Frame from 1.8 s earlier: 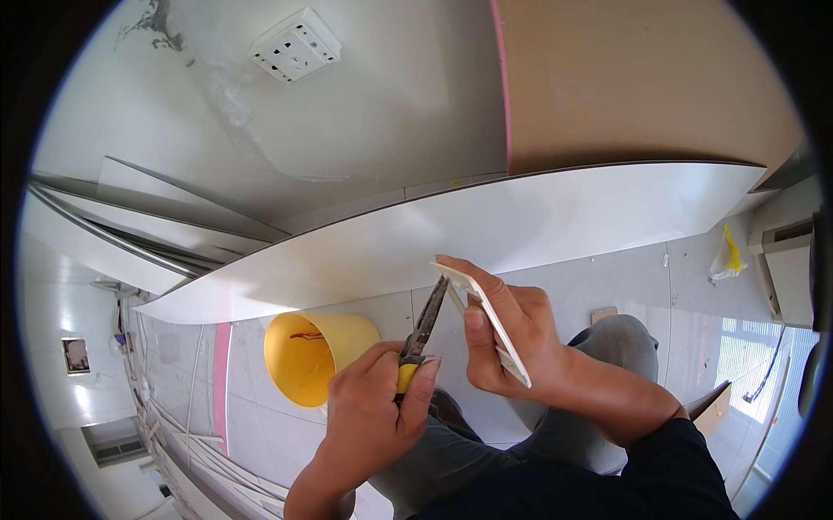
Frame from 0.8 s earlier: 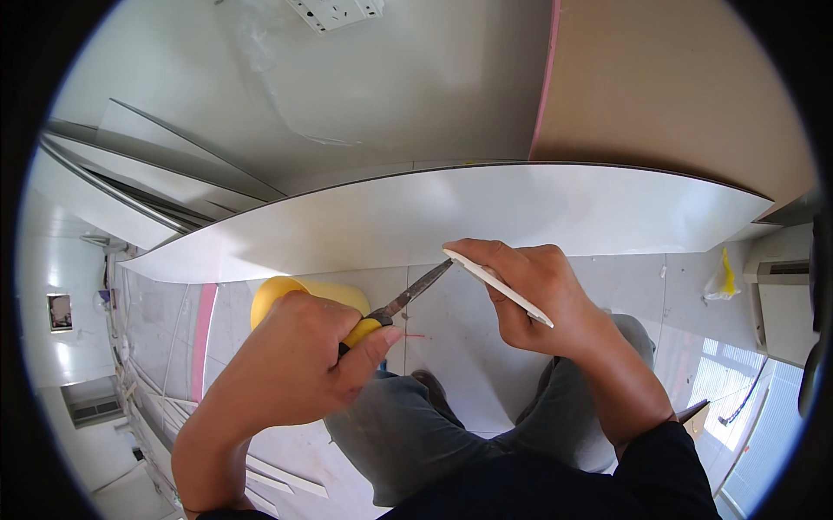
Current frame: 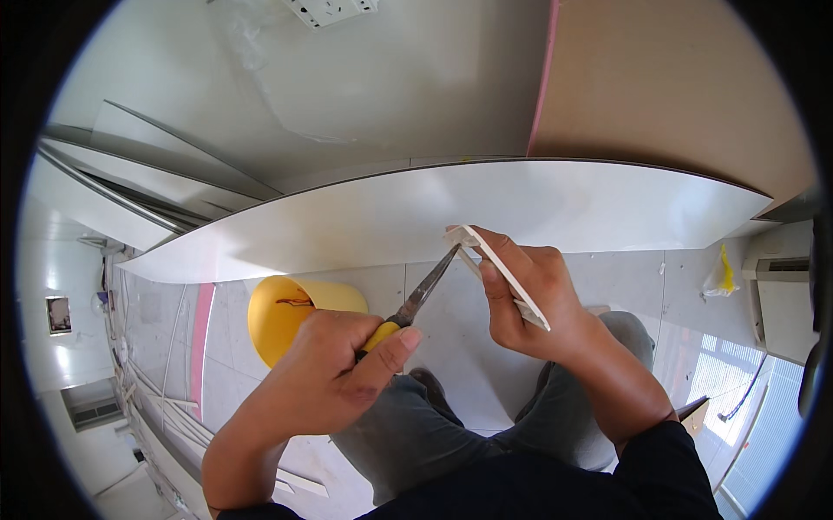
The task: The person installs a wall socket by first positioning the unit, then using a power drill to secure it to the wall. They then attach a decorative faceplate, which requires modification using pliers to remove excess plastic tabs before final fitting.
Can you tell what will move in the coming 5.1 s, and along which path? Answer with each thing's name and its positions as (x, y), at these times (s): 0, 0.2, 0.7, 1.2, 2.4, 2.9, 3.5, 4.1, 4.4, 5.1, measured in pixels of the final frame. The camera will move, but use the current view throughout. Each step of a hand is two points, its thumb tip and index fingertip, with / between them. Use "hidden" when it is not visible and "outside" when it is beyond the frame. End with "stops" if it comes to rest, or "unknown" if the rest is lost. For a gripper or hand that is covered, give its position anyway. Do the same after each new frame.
yellow-handled needle-nose pliers: (407, 311) (398, 310) (386, 333) (383, 357) (384, 361) (373, 348) (390, 308) (396, 310) (394, 313) (398, 317)
white plastic socket faceplate frame: (498, 278) (495, 280) (504, 284) (514, 300) (502, 307) (500, 272) (503, 260) (503, 267) (496, 276) (491, 275)
left hand: (409, 335)/(388, 371) (398, 329)/(372, 370) (388, 356)/(339, 384) (381, 387)/(337, 393) (373, 391)/(323, 388) (375, 372)/(348, 372) (401, 327)/(367, 340) (408, 329)/(377, 342) (403, 329)/(373, 335) (409, 337)/(386, 336)
right hand: (492, 280)/(461, 227) (492, 285)/(455, 236) (488, 278)/(460, 271) (490, 291)/(466, 305) (477, 308)/(458, 320) (481, 270)/(461, 286) (484, 258)/(448, 261) (483, 270)/(450, 263) (476, 282)/(448, 271) (473, 282)/(449, 269)

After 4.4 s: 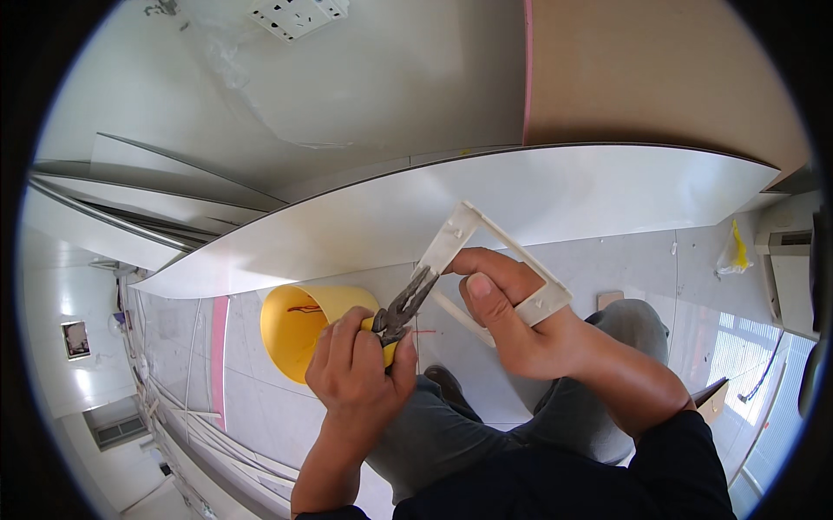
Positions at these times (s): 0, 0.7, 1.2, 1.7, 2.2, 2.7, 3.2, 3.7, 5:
yellow-handled needle-nose pliers: (394, 317) (399, 320) (387, 310) (382, 313) (375, 317) (365, 311) (364, 318) (367, 330) (385, 334)
left hand: (404, 332)/(375, 340) (412, 340)/(389, 340) (399, 327)/(369, 336) (393, 327)/(358, 337) (375, 329)/(346, 332) (373, 327)/(333, 332) (354, 322)/(321, 321) (371, 336)/(334, 341) (401, 347)/(363, 358)
right hand: (468, 283)/(440, 273) (465, 283)/(441, 271) (478, 250)/(435, 255) (469, 262)/(434, 270) (459, 277)/(432, 286) (462, 259)/(423, 276) (468, 282)/(448, 303) (465, 279)/(423, 302) (476, 286)/(446, 267)

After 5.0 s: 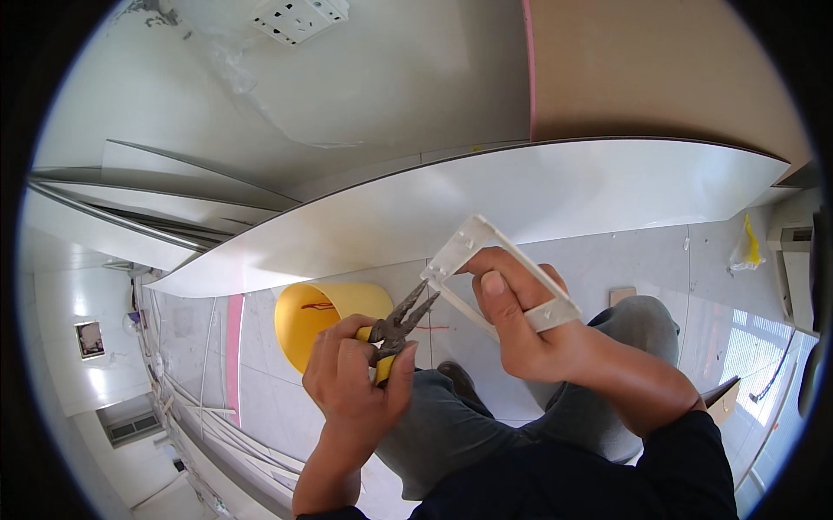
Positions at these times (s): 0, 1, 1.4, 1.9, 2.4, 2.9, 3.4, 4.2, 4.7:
yellow-handled needle-nose pliers: (393, 331) (403, 333) (411, 335) (411, 333) (425, 352) (439, 349) (429, 346) (382, 351) (378, 353)
white plastic socket faceplate frame: (500, 283) (495, 309) (499, 300) (500, 321) (487, 325) (532, 291) (530, 292) (507, 305) (512, 302)
left hand: (409, 344)/(372, 355) (408, 337)/(378, 348) (415, 339)/(389, 342) (423, 342)/(394, 349) (454, 372)/(415, 381) (452, 373)/(426, 403) (440, 371)/(408, 399) (396, 381)/(350, 397) (390, 384)/(344, 400)
right hand: (480, 284)/(451, 265) (473, 311)/(453, 268) (480, 310)/(453, 277) (477, 316)/(452, 265) (476, 310)/(452, 250) (519, 277)/(487, 237) (516, 272)/(483, 243) (497, 290)/(459, 281) (503, 296)/(461, 280)

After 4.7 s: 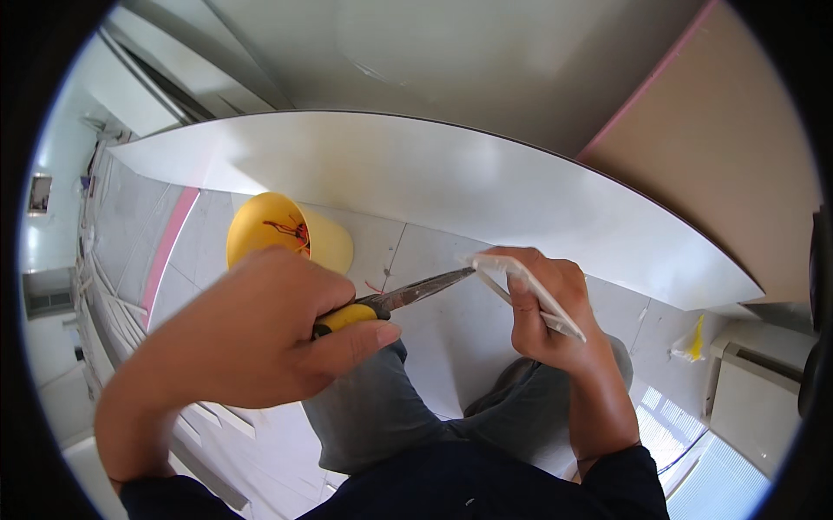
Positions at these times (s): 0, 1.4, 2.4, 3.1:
yellow-handled needle-nose pliers: (381, 303) (419, 342) (428, 348) (422, 359)
white plastic socket faceplate frame: (525, 296) (534, 273) (535, 291) (528, 299)
left hand: (387, 343)/(318, 348) (399, 352)/(429, 385) (392, 352)/(427, 383) (389, 360)/(422, 392)
right hand: (513, 288)/(486, 256) (525, 272)/(481, 280) (521, 287)/(486, 300) (510, 298)/(480, 307)

